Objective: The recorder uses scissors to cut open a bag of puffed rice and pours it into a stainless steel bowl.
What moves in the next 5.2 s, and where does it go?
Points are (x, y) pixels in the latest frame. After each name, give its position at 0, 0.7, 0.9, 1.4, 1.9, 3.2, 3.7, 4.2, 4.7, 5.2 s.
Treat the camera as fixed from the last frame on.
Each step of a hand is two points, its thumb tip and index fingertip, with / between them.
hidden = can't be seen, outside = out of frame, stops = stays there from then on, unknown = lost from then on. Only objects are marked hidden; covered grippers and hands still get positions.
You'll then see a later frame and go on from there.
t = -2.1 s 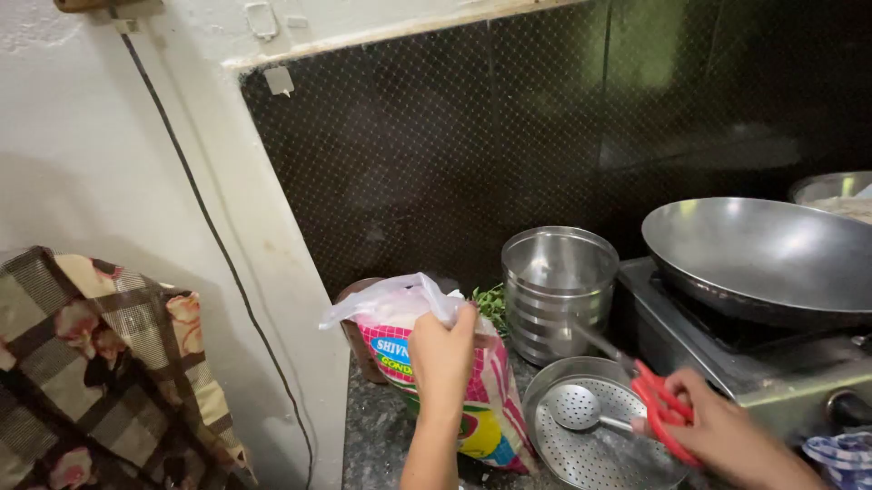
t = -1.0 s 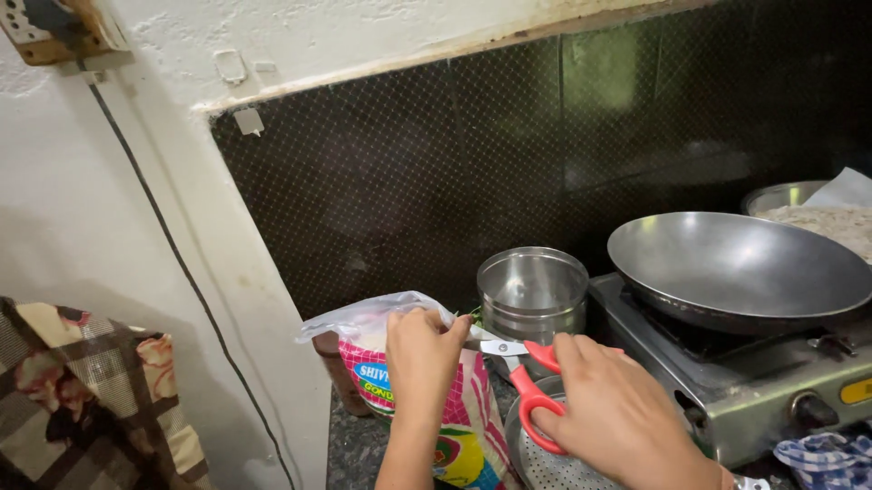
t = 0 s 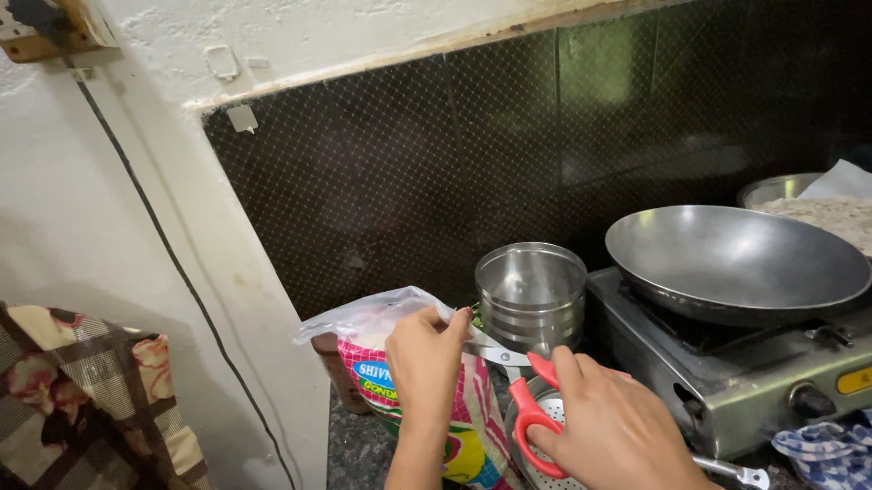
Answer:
red-handled scissors: (520, 367) (517, 358) (518, 357) (496, 351) (487, 356) (467, 349) (465, 348) (452, 341) (432, 340) (414, 338)
pink printed bag of puffed rice: (450, 411) (407, 404) (404, 401) (398, 400) (398, 401) (424, 410) stops
left hand: (466, 309)/(457, 331) (470, 314)/(454, 328) (471, 314)/(453, 330) (471, 317)/(455, 330) (474, 318)/(456, 332) (440, 270)/(435, 285) (457, 293)/(442, 303) (465, 282)/(452, 294) (468, 265)/(455, 276) (471, 237)/(458, 253)
right hand: (536, 435)/(563, 372) (532, 415)/(555, 343) (538, 410)/(544, 332) (514, 401)/(521, 340) (503, 388)/(496, 336) (490, 388)/(499, 344) (486, 380)/(496, 346) (467, 378)/(481, 347) (440, 380)/(457, 340) (423, 368)/(441, 337)

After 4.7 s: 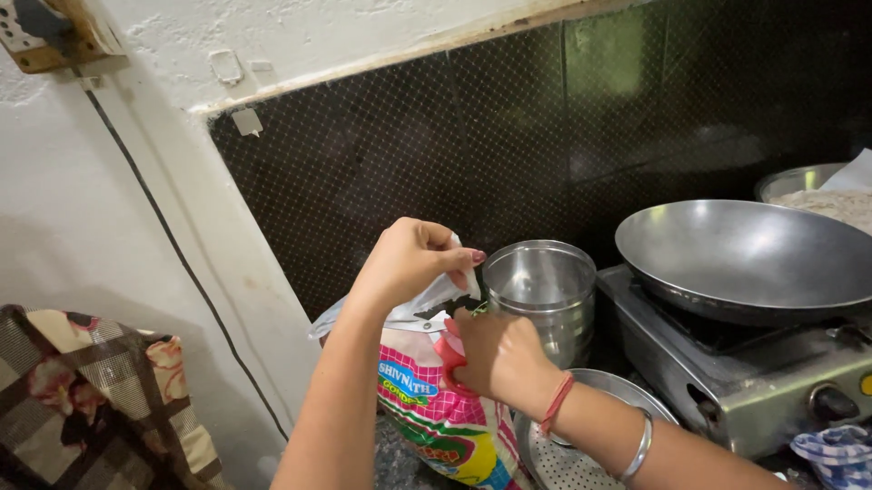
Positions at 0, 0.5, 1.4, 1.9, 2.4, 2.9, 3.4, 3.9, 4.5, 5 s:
red-handled scissors: (443, 333) (425, 332) (495, 349) (477, 330) (496, 318) (511, 341) (566, 353) (558, 353) (559, 353) (563, 359)
pink printed bag of puffed rice: (433, 402) (436, 402) (437, 397) (430, 397) (436, 399) (451, 396) (445, 395) (437, 396) (435, 400) (426, 410)
left hand: (477, 258)/(465, 269) (480, 230)/(468, 245) (381, 228)/(385, 237) (305, 239)/(320, 239) (405, 321)/(363, 267) (446, 373)/(394, 316) (377, 320)/(344, 300) (333, 378)/(302, 377) (392, 328)/(357, 320) (342, 361)/(344, 333)
right hand: (451, 374)/(468, 334) (435, 361)/(452, 331) (513, 403)/(537, 351) (483, 371)/(512, 342) (491, 359)/(502, 352) (510, 382)/(524, 369) (563, 395)/(585, 383) (558, 395)/(581, 391) (564, 397)/(581, 389) (566, 398)/(587, 392)

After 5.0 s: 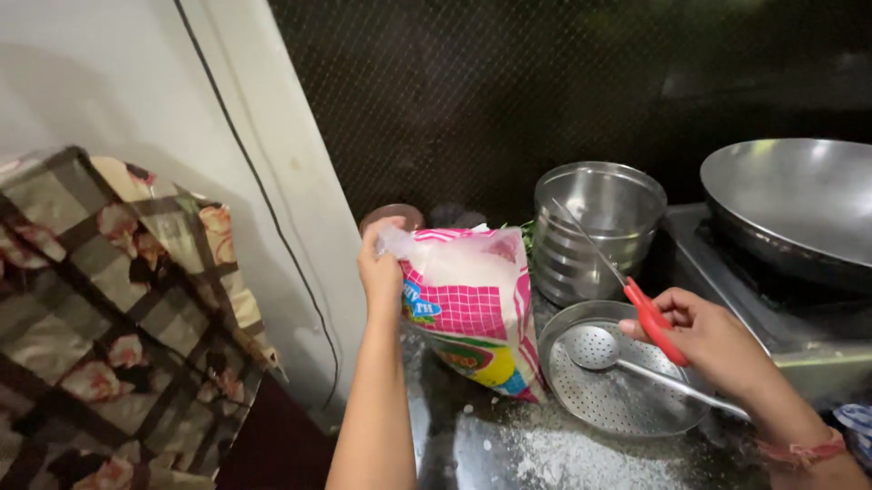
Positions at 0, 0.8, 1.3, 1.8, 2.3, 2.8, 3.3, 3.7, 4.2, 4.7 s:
red-handled scissors: (629, 286) (652, 314) (681, 350) (684, 354) (708, 337) (668, 294) hidden hidden hidden hidden
pink printed bag of puffed rice: (470, 310) (466, 321) (476, 322) (477, 347) (505, 357) (529, 354) (534, 355) (535, 343) (551, 332) (563, 327)
steel slotted spoon: (654, 377) (654, 377) (654, 377) (654, 377) (654, 377) (654, 377) (654, 377) (654, 377) (685, 368) (785, 315)
left hand: (393, 250)/(398, 223) (406, 257)/(386, 254) (406, 268)/(388, 273) (406, 292)/(380, 298) (426, 313)/(399, 323) (440, 315)/(419, 328) (448, 314)/(426, 327) (455, 308)/(435, 322) (461, 275)/(442, 283) (489, 252)/(469, 263)
right hand: (624, 324)/(647, 323) (660, 352)/(671, 354) (708, 388)/(700, 390) (709, 387)/(700, 390) (740, 375)/(741, 358) (689, 312)/(683, 296) (570, 292)/(573, 291) (540, 293)/(542, 294) (688, 377)/(681, 362) (781, 339)/(777, 322)

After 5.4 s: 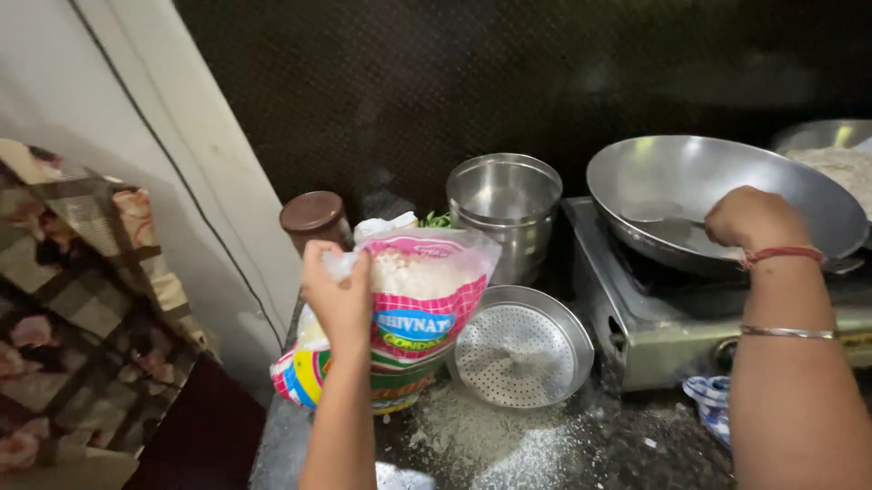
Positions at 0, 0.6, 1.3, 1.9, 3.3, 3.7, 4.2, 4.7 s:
steel slotted spoon: (702, 225) (729, 244) stops
left hand: (361, 254)/(340, 259) (406, 257)/(376, 247) (420, 249)/(400, 244) (434, 251)/(415, 247) (464, 251)/(448, 234) (451, 257)/(437, 239) (452, 265)/(436, 248) (458, 266)/(444, 252)
right hand: (716, 229)/(725, 223) (539, 220)/(523, 205) (451, 290)/(426, 261) (431, 266)/(424, 266) (488, 315)/(477, 316) (507, 323)/(487, 310) (501, 317)/(487, 298) (494, 329)/(482, 310)

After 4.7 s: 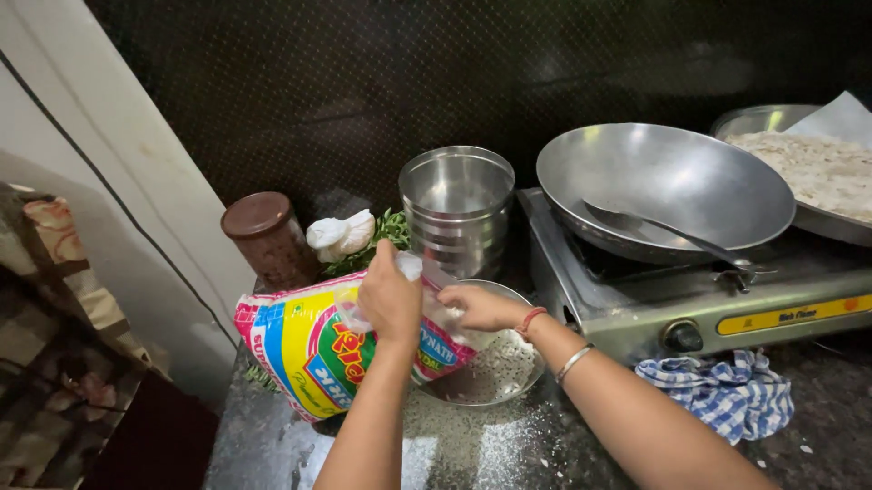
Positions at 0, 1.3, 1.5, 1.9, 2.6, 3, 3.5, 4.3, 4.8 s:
left hand: (407, 267)/(391, 254) (414, 280)/(392, 264) (412, 279)/(392, 264) (412, 275)/(394, 264) (429, 285)/(405, 270) (417, 281)/(402, 267) (417, 280)/(402, 271) (398, 276)/(385, 264) (390, 277)/(373, 255)
right hand: (452, 328)/(439, 309) (552, 472)/(545, 455) (549, 458)/(542, 456) (535, 446)/(533, 446) (441, 296)/(429, 284) (440, 330)/(411, 286) (444, 325)/(421, 306) (450, 320)/(439, 309) (439, 329)/(429, 317)

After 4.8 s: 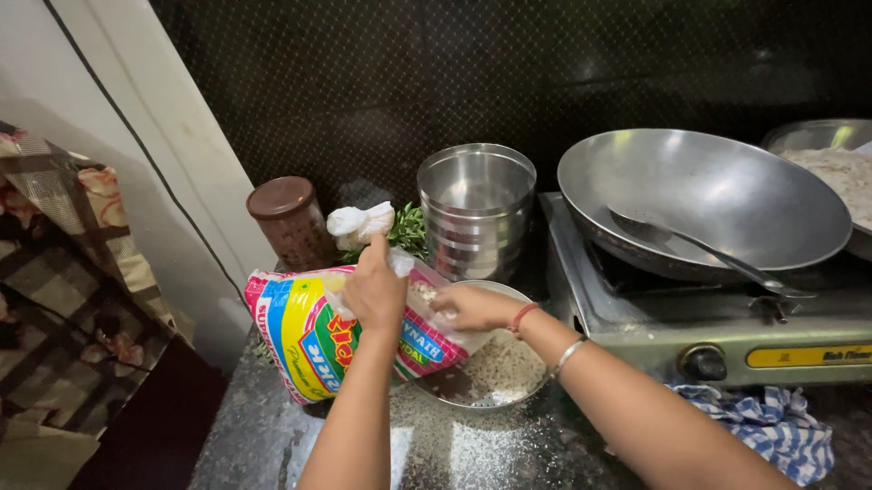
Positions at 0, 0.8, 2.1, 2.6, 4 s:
left hand: (398, 268)/(382, 245) (396, 266)/(387, 248) (375, 258)/(365, 242) (396, 265)/(383, 250) (363, 260)/(357, 241)
right hand: (442, 326)/(434, 313) (441, 324)/(427, 310) (492, 355)/(486, 315) (423, 305)/(412, 293) (445, 328)/(430, 315)

